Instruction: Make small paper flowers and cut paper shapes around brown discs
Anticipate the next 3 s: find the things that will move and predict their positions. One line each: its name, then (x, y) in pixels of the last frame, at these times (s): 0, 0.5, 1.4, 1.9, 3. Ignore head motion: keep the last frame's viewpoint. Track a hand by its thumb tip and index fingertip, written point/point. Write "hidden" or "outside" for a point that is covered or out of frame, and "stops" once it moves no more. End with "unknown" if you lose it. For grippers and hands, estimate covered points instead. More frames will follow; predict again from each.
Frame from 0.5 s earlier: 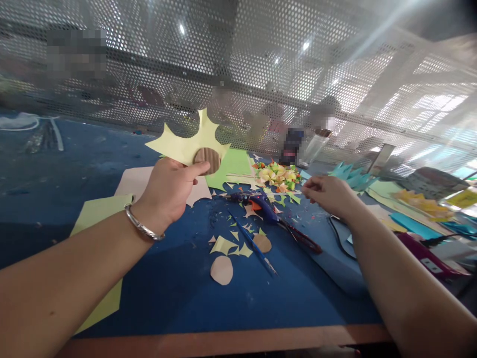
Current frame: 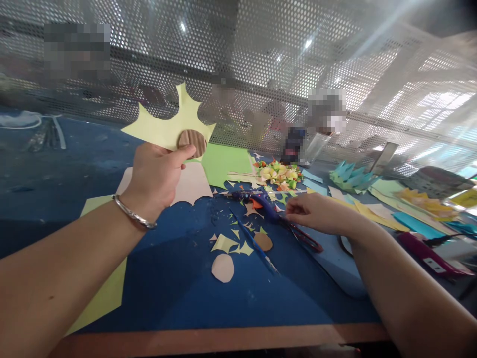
yellow paper sheet with brown disc: (177, 129) (197, 143) (235, 170) (228, 165) (235, 170)
dark red-handled scissors: (302, 236) (305, 222) (271, 206) (274, 201) (270, 195)
right hand: (288, 215)/(292, 221) (301, 216)/(306, 216) (261, 191)/(263, 201) (273, 180)/(259, 207) (267, 185)/(269, 213)

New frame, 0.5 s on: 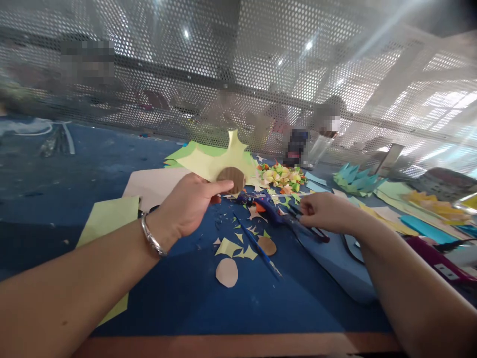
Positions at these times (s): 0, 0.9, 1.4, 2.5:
yellow paper sheet with brown disc: (201, 148) (239, 174) (232, 170) (239, 174)
dark red-handled scissors: (309, 226) (274, 210) (277, 205) (274, 199)
right hand: (305, 219)/(310, 219) (264, 195)/(267, 204) (277, 184)/(263, 210) (271, 189)/(273, 217)

